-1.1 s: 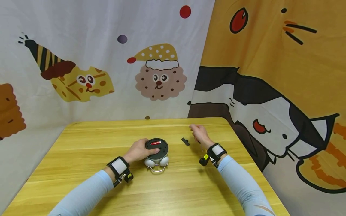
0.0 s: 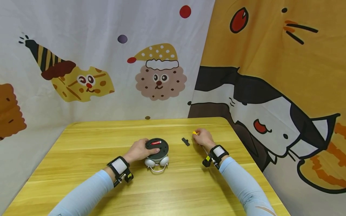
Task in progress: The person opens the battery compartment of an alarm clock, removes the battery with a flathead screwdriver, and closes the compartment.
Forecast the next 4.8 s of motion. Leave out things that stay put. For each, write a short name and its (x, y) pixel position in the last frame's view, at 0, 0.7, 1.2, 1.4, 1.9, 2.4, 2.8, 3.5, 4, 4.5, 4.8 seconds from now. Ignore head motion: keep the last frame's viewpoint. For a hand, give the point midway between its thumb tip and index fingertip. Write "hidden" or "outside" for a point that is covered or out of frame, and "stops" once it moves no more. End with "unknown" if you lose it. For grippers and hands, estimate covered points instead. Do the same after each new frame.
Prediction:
right hand: (196, 134) (199, 134) (198, 137) (198, 138) (198, 137) (199, 135) (198, 134) (195, 133) (191, 133) (187, 134) (182, 135)

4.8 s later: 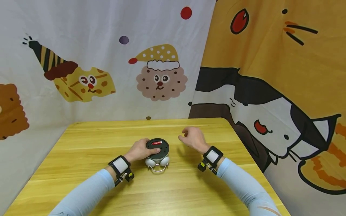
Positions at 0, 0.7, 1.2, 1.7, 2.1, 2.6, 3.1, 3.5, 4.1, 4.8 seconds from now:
right hand: (182, 135) (170, 139) (165, 144) (164, 145) (163, 145) (162, 145) (160, 143) (159, 142) (156, 141) (157, 138)

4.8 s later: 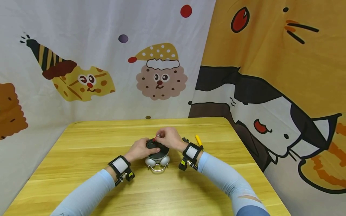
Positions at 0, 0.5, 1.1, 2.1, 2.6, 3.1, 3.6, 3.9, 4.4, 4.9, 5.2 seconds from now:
red battery: (157, 137) (161, 134) (169, 132) (182, 135) (184, 140) (188, 144) (189, 146) (190, 147) stops
right hand: (157, 138) (160, 135) (169, 133) (184, 137) (186, 142) (189, 146) (191, 148) (192, 149) (193, 150) stops

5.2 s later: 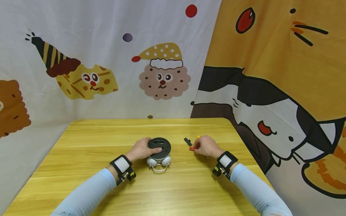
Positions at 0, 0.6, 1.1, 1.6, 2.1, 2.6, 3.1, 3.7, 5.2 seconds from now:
right hand: (197, 151) (194, 147) (193, 142) (191, 141) (190, 141) stops

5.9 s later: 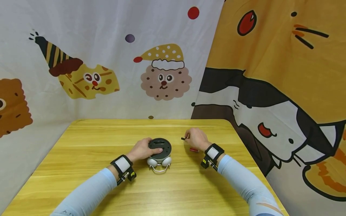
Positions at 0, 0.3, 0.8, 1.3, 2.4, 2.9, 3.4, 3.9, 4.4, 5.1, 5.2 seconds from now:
black battery compartment cover: (185, 139) (184, 137) (180, 137) (177, 134) (165, 137) (161, 140) (159, 141) stops
right hand: (187, 140) (186, 138) (183, 137) (179, 135) (167, 137) (164, 140) (161, 141) stops

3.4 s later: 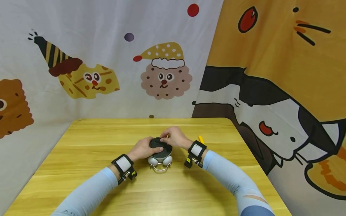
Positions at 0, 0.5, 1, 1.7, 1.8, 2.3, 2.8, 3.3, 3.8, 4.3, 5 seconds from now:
left hand: (160, 147) (160, 147) (160, 147) (160, 147) (160, 147) (160, 147) (160, 147) (160, 147) (160, 147) (160, 146) (156, 157)
right hand: (161, 140) (160, 140) (159, 140) (160, 140) (160, 140) (160, 140) (160, 141) (161, 142) (160, 144) (165, 142) (172, 150)

